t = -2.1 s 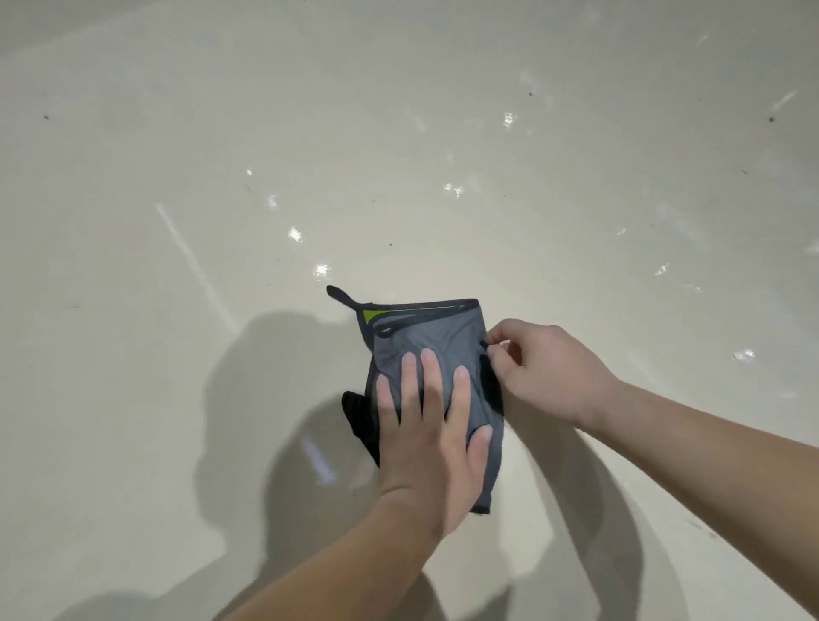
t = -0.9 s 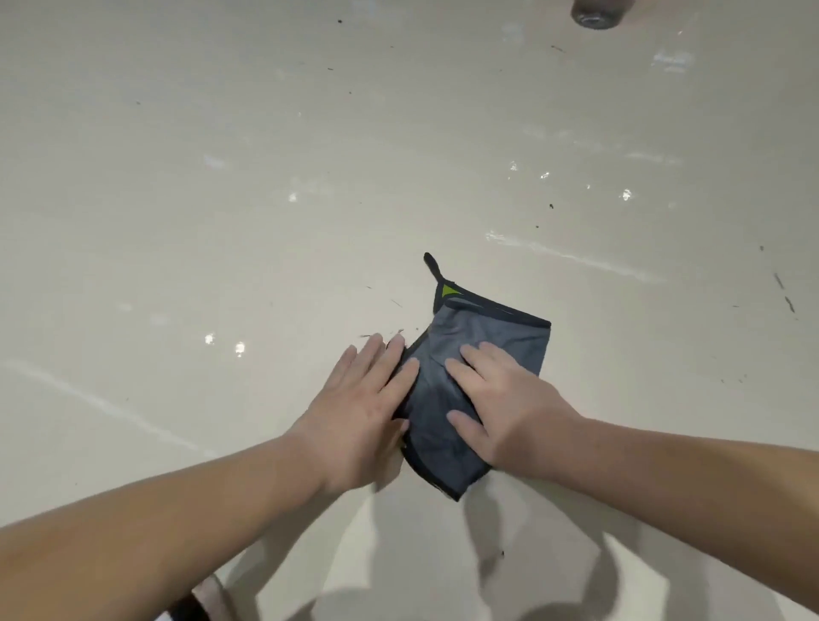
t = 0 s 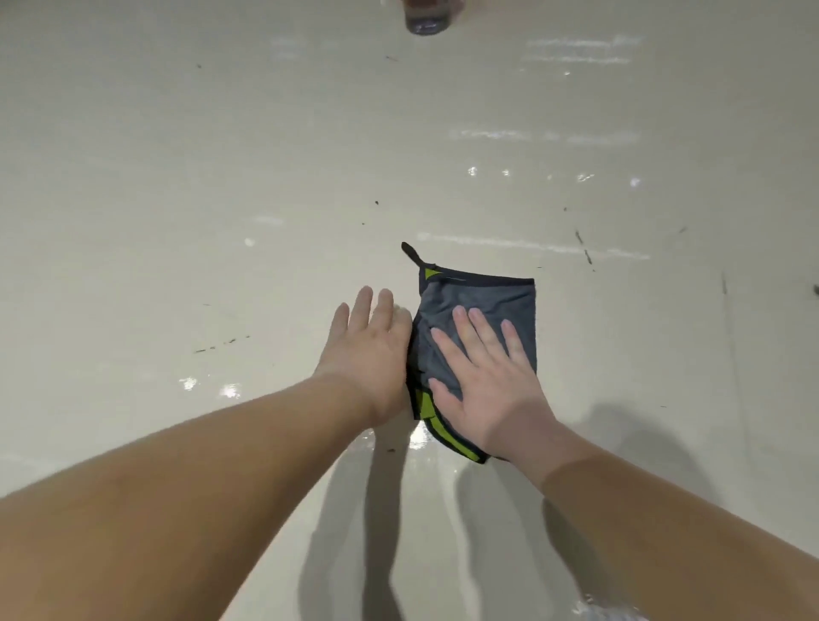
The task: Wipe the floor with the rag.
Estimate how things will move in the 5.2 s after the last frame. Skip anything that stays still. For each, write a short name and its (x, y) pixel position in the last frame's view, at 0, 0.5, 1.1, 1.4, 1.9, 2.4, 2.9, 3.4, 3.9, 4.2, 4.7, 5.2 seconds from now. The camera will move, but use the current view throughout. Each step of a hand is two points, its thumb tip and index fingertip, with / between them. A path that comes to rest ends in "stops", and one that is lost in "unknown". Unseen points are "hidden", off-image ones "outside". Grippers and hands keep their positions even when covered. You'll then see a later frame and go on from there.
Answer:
gray and green rag: (475, 356) (726, 437) (494, 396) (360, 395) (318, 562) (319, 562) (120, 494) outside outside outside outside outside
left hand: (402, 367)/(402, 302) (572, 404)/(605, 339) (394, 380)/(414, 322) (201, 479)/(231, 419) (271, 556)/(303, 489) outside/(346, 524) (132, 521)/(140, 448) outside/(9, 518) outside outside outside outside
right hand: (435, 379)/(441, 328) (661, 430)/(711, 396) (420, 418)/(456, 365) (295, 445)/(320, 385) (297, 594)/(323, 516) (300, 551)/(340, 514) (119, 482)/(164, 441) outside outside outside outside outside

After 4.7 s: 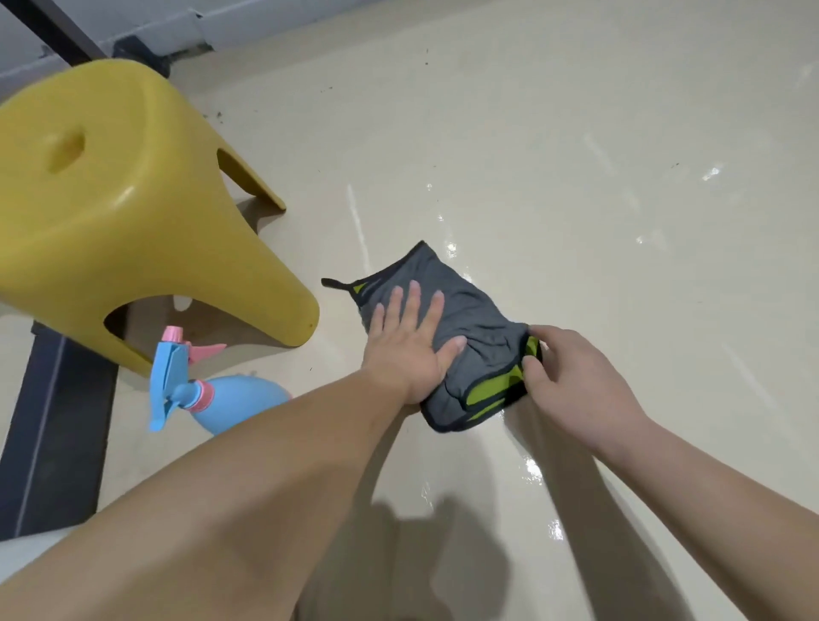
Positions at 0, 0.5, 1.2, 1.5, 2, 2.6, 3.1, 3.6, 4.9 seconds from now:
gray and green rag: (442, 339) (425, 448) (765, 579) outside outside outside outside outside outside
left hand: (460, 336)/(436, 291) (452, 465)/(414, 408) outside outside outside outside outside outside outside
right hand: (533, 356)/(521, 336) (508, 394)/(500, 368) outside outside outside outside outside outside outside

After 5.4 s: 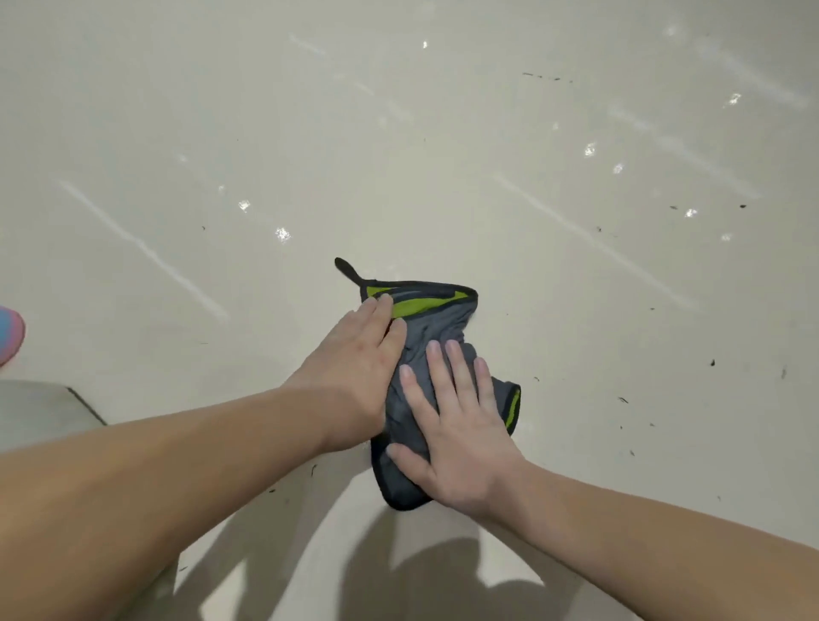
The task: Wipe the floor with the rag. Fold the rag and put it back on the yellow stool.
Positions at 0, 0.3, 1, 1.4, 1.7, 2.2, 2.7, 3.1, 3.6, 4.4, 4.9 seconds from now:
gray and green rag: (427, 384) (426, 386) (613, 513) (451, 434) (293, 379) (236, 281) (175, 323) (310, 349) (313, 356) (288, 336) (328, 61)
left hand: (383, 384)/(402, 309) (461, 423)/(427, 357) (603, 596)/(653, 560) (457, 496)/(491, 437) (350, 414)/(326, 354) (277, 288)/(253, 242) (249, 310)/(196, 279) (367, 396)/(354, 328) (291, 294)/(283, 300) (262, 217)/(286, 185) outside
right hand: (394, 445)/(408, 371) (521, 438)/(515, 386) (689, 457)/(697, 478) (480, 287)/(495, 308) (311, 273)/(326, 279) (280, 258)/(288, 238) (294, 308)/(303, 308) (394, 348)/(401, 353) (339, 325)/(344, 328) (344, 287)/(345, 292) outside/(440, 54)

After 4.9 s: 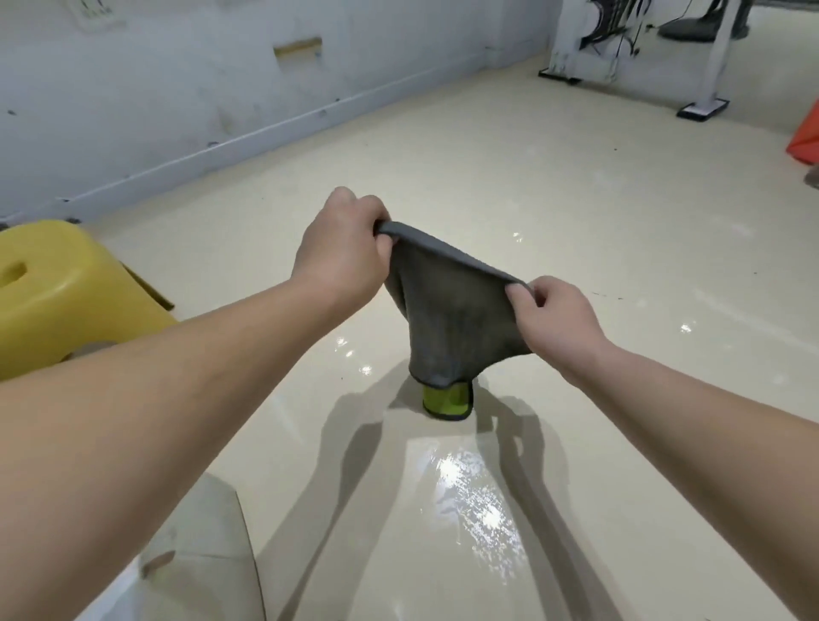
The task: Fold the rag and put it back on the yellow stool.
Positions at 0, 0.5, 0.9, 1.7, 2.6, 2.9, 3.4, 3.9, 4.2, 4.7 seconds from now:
gray and green rag: (458, 314) (435, 415) (440, 446) (445, 499) (447, 508) (445, 508) (448, 505) (454, 494) (449, 485) (453, 486)
left hand: (380, 227)/(386, 230) (352, 489)/(357, 490) (376, 482)/(354, 495) (355, 567)/(343, 562) (391, 423)/(394, 405) (371, 427)/(384, 416) (396, 427)/(401, 418) (407, 397)/(394, 370) (414, 512)/(398, 492) (366, 559)/(377, 566)
right hand: (518, 283)/(523, 310) (490, 480)/(497, 474) (498, 482)/(521, 490) (544, 618)/(561, 605) (501, 418)/(516, 413) (508, 427)/(516, 429) (528, 413)/(531, 416) (553, 413)/(548, 399) (466, 528)/(493, 522) (503, 605)/(503, 592)

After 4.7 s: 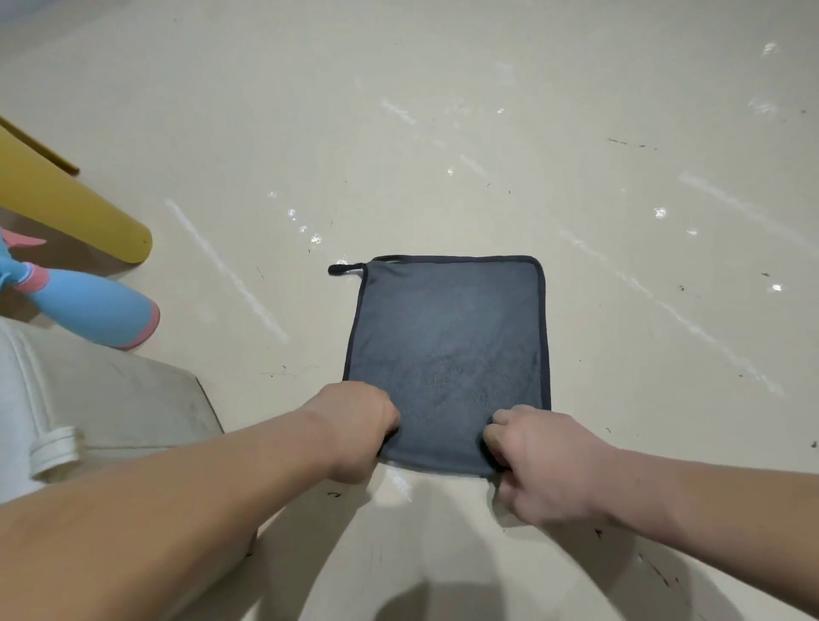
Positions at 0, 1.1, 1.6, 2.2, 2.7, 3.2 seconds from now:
gray and green rag: (450, 362) (446, 387) (443, 338) (263, 271) (315, 232) outside
left hand: (354, 440)/(368, 446) (353, 371)/(353, 356) (371, 346)/(370, 335) (273, 213)/(268, 203) (309, 191)/(300, 157) outside
right hand: (506, 474)/(505, 462) (516, 345)/(522, 345) (495, 276)/(502, 277) (266, 192)/(275, 212) (290, 105)/(279, 176) outside

